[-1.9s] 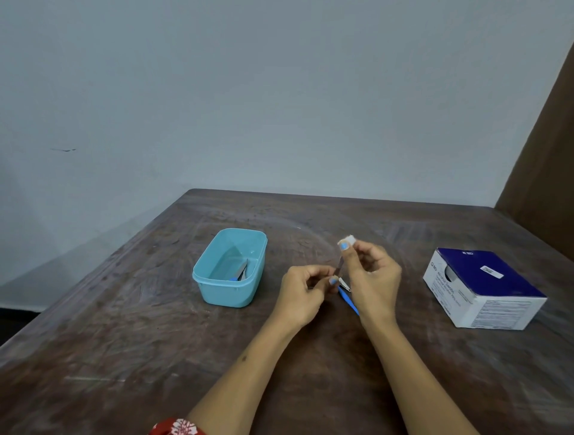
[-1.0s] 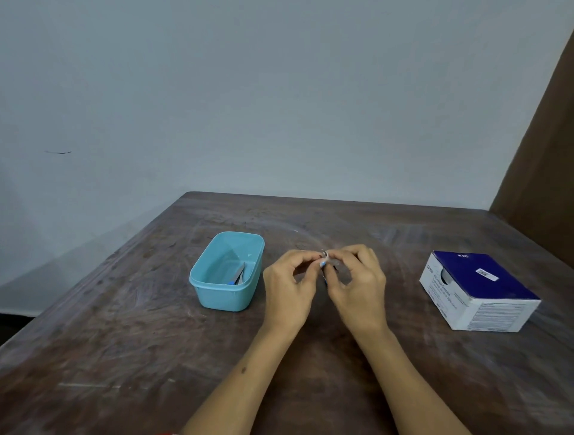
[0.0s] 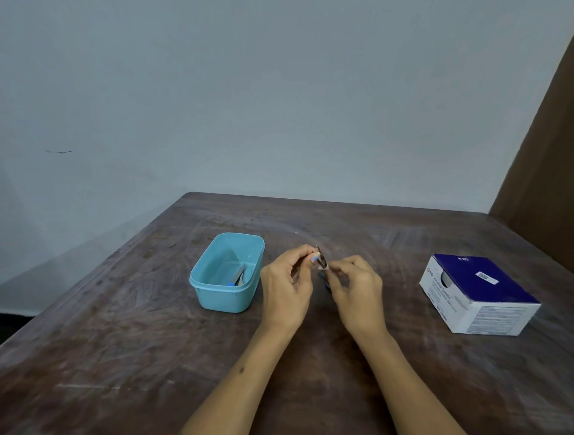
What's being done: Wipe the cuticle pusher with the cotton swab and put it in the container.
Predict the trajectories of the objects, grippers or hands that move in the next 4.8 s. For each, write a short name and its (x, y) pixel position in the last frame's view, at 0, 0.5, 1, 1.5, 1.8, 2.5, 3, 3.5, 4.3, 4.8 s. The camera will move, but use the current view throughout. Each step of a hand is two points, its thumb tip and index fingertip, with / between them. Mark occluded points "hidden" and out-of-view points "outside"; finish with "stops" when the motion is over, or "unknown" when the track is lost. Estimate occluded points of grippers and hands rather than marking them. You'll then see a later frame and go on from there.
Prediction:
small white swab pad: (324, 268) (321, 272) (325, 269) (316, 264) (320, 269) (313, 274) (323, 264) (326, 257) stops
metal tweezers: (323, 260) (320, 263) (321, 259) (319, 266) (314, 258) (308, 258) (311, 249) (327, 257) stops
left hand: (310, 253)/(315, 247) (306, 251)/(310, 245) (306, 248)/(308, 243) (307, 253)/(307, 242) (307, 252)/(308, 234) (303, 251)/(308, 240) (310, 254)/(308, 241) (322, 273)/(327, 257) stops
right hand: (324, 271)/(323, 267) (321, 274)/(319, 270) (328, 273)/(326, 269) (318, 270)/(317, 261) (315, 273)/(313, 265) (309, 275)/(309, 270) (323, 267)/(319, 259) (330, 261)/(330, 252) (326, 261)/(323, 262) (325, 258)/(327, 259)

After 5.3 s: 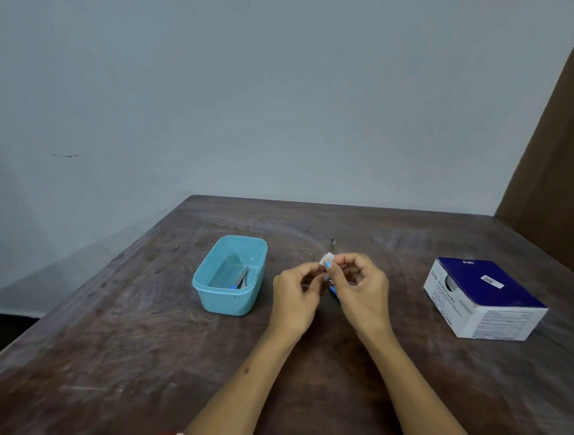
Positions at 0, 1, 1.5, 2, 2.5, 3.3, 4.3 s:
small white swab pad: (326, 259) (342, 250) (337, 252) (338, 254) (328, 257) (328, 254) (325, 261)
left hand: (323, 275)/(328, 260) (332, 280)/(332, 270) (331, 280)/(333, 265) (329, 282)/(335, 270) (324, 281)/(329, 266) stops
right hand: (327, 261)/(330, 262) (344, 252)/(343, 249) (340, 255)/(339, 251) (341, 255)/(339, 253) (334, 260)/(331, 254) (329, 258)/(331, 254) (325, 264)/(328, 261)

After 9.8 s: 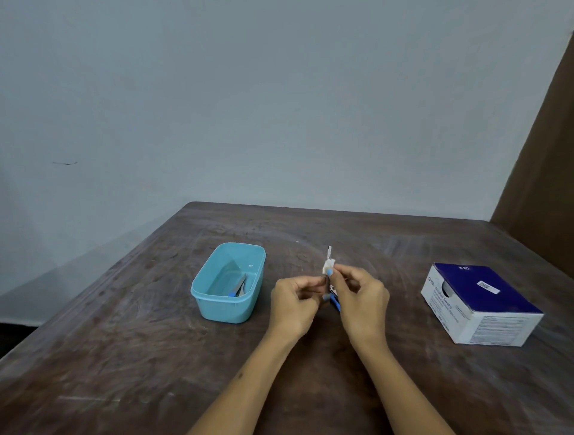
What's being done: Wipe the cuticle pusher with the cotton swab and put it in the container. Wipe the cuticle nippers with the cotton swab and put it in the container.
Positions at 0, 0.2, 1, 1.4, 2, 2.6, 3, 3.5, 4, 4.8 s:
small white swab pad: (329, 266) (325, 271) (380, 260) (380, 264) (378, 265) (378, 264) (371, 265) (355, 259) (344, 261) (319, 256)
metal tweezers: (328, 269) (324, 265) (330, 270) (246, 242) (243, 281) (225, 283) stops
blue cuticle pusher: (336, 305) (336, 305) (336, 305) (336, 305) (336, 305) (336, 305) (336, 296) (331, 261) (323, 257) (316, 256)
left hand: (322, 297)/(328, 278) (317, 292)/(321, 274) (326, 297)/(327, 279) (227, 260)/(239, 256) (232, 278)/(226, 272) (339, 294)/(320, 282) (327, 305)/(315, 289) (327, 279)/(328, 282) (322, 281)/(323, 277) (313, 281)/(317, 269)
right hand: (330, 272)/(329, 264) (323, 274)/(319, 273) (383, 262)/(382, 259) (386, 266)/(383, 265) (382, 265)/(381, 265) (381, 264)/(379, 264) (370, 267)/(372, 262) (358, 261)/(354, 252) (346, 264)/(346, 262) (328, 262)/(319, 258)

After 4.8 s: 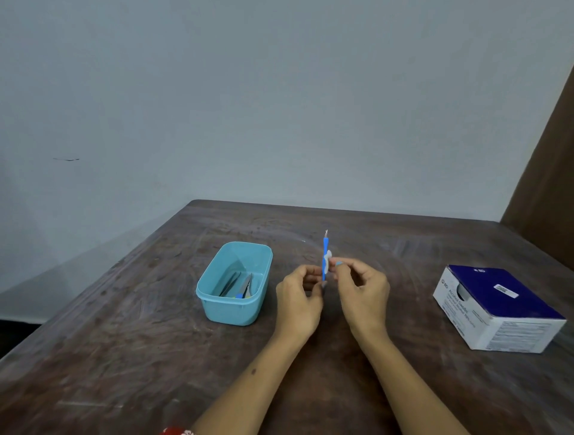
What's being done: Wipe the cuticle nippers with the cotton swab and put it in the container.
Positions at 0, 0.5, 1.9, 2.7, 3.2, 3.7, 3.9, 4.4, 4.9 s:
small white swab pad: (328, 257) (334, 257) (333, 260) (356, 253) (329, 262) (338, 255) (329, 262) (337, 253) (329, 266)
blue cuticle pusher: (326, 257) (334, 263) (334, 264) (338, 270) (330, 262) (337, 260) (335, 257) (337, 256) (325, 264)
left hand: (322, 282)/(326, 270) (320, 288)/(329, 276) (315, 285)/(326, 275) (318, 286)/(326, 270) (312, 279)/(324, 268) (323, 282)/(328, 271) (320, 282)/(327, 271) (323, 283)/(330, 272) (327, 264)/(323, 253)
right hand: (338, 263)/(329, 258) (332, 259)/(336, 254) (333, 258)/(335, 259) (353, 252)/(354, 250) (327, 262)/(329, 259) (336, 255)/(339, 254) (327, 260)/(329, 260) (333, 254)/(335, 253) (324, 273)/(325, 259)

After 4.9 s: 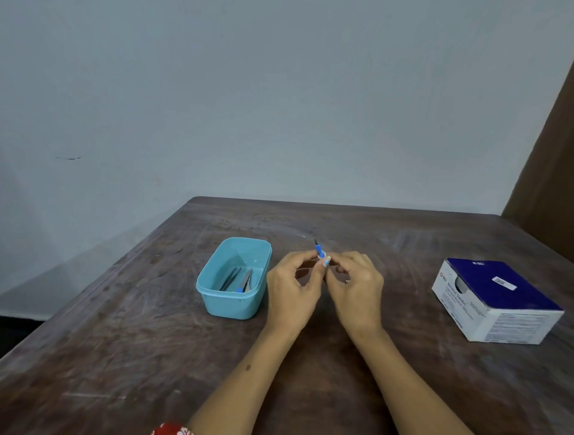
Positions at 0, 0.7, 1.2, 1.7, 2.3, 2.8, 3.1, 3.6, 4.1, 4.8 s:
small white swab pad: (327, 260) (322, 273) hidden hidden (319, 275) stops
left hand: (325, 258)/(321, 248) (307, 251)/(310, 248) stops
right hand: (322, 268)/(323, 254) (322, 276)/(321, 269) (316, 276)/(318, 269) (320, 282)/(321, 277) (320, 282)/(319, 279) (316, 279)/(318, 276) (317, 281)/(318, 277) (318, 279)/(320, 278) (314, 278)/(315, 273) (316, 279)/(316, 273)

